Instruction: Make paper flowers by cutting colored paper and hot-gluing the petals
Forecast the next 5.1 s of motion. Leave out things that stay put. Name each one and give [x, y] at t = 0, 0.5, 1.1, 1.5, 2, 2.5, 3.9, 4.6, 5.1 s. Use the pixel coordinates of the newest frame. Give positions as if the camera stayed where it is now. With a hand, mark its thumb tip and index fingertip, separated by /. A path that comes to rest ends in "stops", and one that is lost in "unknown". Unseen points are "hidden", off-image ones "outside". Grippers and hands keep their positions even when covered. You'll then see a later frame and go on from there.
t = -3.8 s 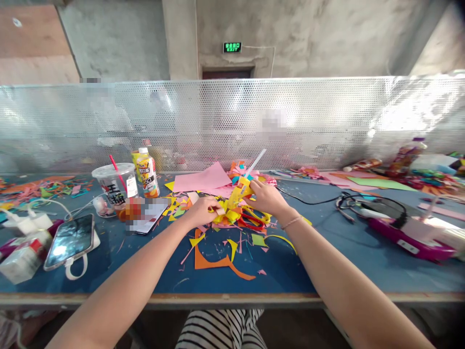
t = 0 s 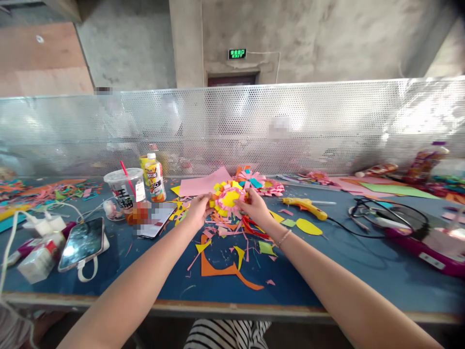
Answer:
pink and yellow paper flower: [227, 198] [225, 201] [222, 212] [225, 211] [227, 208] [227, 208] [224, 199] stops
left hand: [212, 192]/[212, 196] [220, 201]/[211, 196] [219, 201]/[211, 195] [221, 207]/[212, 194] [221, 208]/[214, 195] [221, 207]/[214, 196] [220, 201]/[213, 192] stops
right hand: [235, 201]/[239, 195] [231, 205]/[235, 198] [231, 205]/[232, 204] [233, 204]/[234, 202] [235, 204]/[234, 200] [235, 204]/[236, 198] [235, 203]/[235, 197] [232, 207]/[235, 195] [242, 195]/[241, 196]

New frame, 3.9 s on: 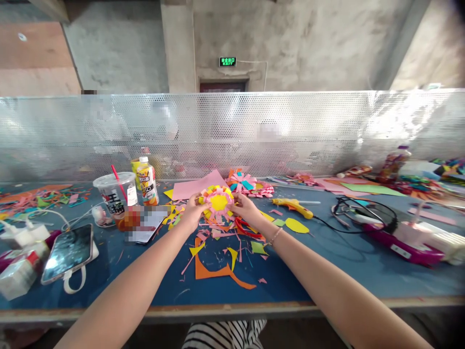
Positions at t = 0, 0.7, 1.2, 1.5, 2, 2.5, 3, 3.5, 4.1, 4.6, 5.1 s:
pink and yellow paper flower: [217, 202] [214, 200] [217, 202] [218, 220] [214, 227] stops
red-handled scissors: [246, 228] [246, 228] [246, 228] [246, 228] [246, 228] [247, 227] [244, 220] [237, 199] [231, 205] [229, 206] [227, 206]
pale pink paper strip: hidden hidden hidden [192, 204] [193, 204] [193, 204] [195, 202] [198, 195] [197, 193] [191, 186] [190, 187]
left hand: [214, 203]/[206, 195] [208, 200]/[200, 194] [211, 201]/[202, 193] [217, 210]/[211, 207] [195, 203]/[196, 204] [201, 216]/[196, 216] [197, 205]/[195, 205] [200, 197]/[199, 194] [200, 196]/[198, 194] stops
right hand: [227, 205]/[228, 199] [225, 209]/[227, 197] [235, 197]/[233, 198] [250, 197]/[249, 197] [244, 210]/[243, 209] [244, 224]/[242, 215] [241, 217]/[243, 210] [236, 203]/[239, 196] [230, 209]/[229, 197] [232, 212]/[225, 196] [230, 212]/[225, 195]

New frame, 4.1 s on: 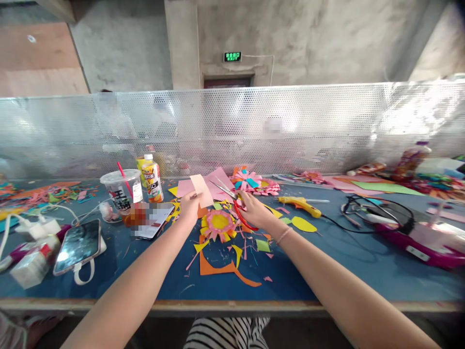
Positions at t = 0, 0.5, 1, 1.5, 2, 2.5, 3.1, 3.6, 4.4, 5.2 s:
pale pink paper strip: [201, 190] [196, 183] [194, 184] [199, 183] [200, 184] [200, 184] [201, 185] [204, 184] [205, 184] [208, 185]
left hand: [205, 193]/[202, 191] [203, 188]/[199, 191] [204, 190]/[201, 191] [210, 193]/[207, 194] [210, 193]/[207, 192] [210, 191]/[207, 193] [210, 191]/[207, 193] [214, 193]/[211, 194] [214, 192]/[211, 194] [215, 194]/[214, 196]
right hand: [235, 206]/[234, 194] [237, 209]/[230, 194] [235, 210]/[230, 193] [233, 212]/[225, 199] [234, 213]/[226, 202] [235, 211]/[229, 205] [234, 211]/[230, 206] [228, 213]/[229, 210] [229, 210]/[228, 206] [226, 211]/[226, 210]

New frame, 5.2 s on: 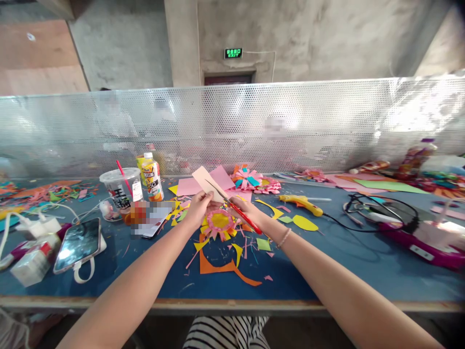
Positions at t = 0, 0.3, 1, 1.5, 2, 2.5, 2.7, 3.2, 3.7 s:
pale pink paper strip: [208, 183] [208, 185] [210, 188] [214, 190] [213, 189] [214, 194] [217, 198] [217, 198] [222, 204]
left hand: [215, 192]/[214, 195] [217, 193]/[216, 196] [217, 194]/[216, 197] [221, 197]/[221, 200] [221, 197]/[219, 203] [210, 190]/[207, 198] [214, 192]/[211, 200] [215, 193]/[212, 200] [219, 197]/[217, 205]

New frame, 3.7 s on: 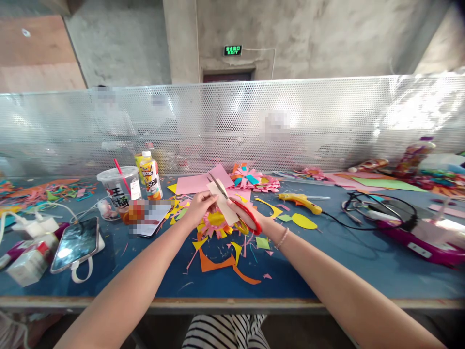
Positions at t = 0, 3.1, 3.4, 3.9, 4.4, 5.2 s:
yellow hot glue gun: [300, 200] [269, 174] [247, 190] [240, 197] stops
red-handled scissors: [230, 201] [252, 220] stops
pale pink paper strip: [222, 203] [215, 221] [217, 214] [213, 208] stops
left hand: [218, 196]/[216, 204] [211, 203]/[210, 199] [207, 203]/[206, 200] [202, 198]/[201, 196] stops
right hand: [225, 203]/[225, 209] [266, 183]/[271, 183] [249, 200]/[254, 193] [246, 204]/[250, 200] stops

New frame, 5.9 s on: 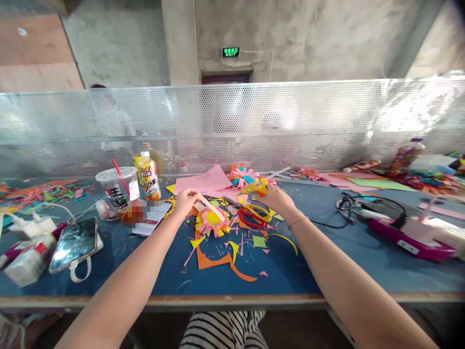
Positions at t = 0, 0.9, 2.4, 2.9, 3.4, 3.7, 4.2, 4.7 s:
yellow hot glue gun: [257, 187] [277, 199] stops
pale pink paper strip: [211, 207] [221, 209] [220, 194] [220, 192] [218, 193] [222, 197] stops
left hand: [200, 194]/[199, 193] [213, 193]/[210, 193] [220, 193]/[219, 194] [221, 193]/[220, 194] [220, 193]/[216, 195] [225, 199]/[223, 200] [225, 200]/[224, 202] [229, 202]/[225, 203]
right hand: [257, 196]/[261, 190] [226, 210]/[216, 213] [225, 198]/[225, 207] [224, 197]/[224, 206] [221, 200]/[225, 205] [224, 198]/[226, 198] stops

